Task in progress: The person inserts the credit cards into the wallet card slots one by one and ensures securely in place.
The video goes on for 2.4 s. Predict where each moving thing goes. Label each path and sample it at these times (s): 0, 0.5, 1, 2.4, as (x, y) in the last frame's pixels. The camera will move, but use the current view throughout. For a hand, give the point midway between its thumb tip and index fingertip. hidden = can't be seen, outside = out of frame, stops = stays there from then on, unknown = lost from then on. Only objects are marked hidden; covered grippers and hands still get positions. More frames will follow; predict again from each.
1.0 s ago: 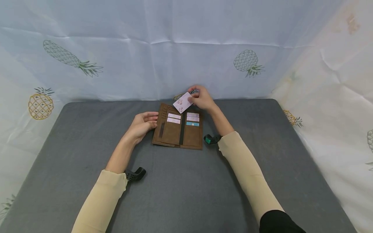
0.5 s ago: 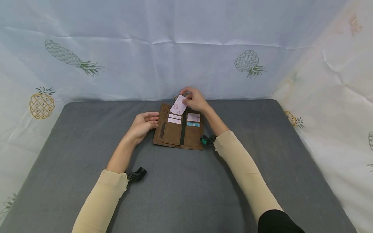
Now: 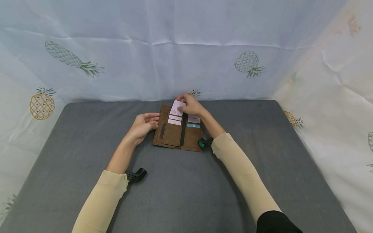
right hand: (176, 104) (173, 109) (174, 111) unknown

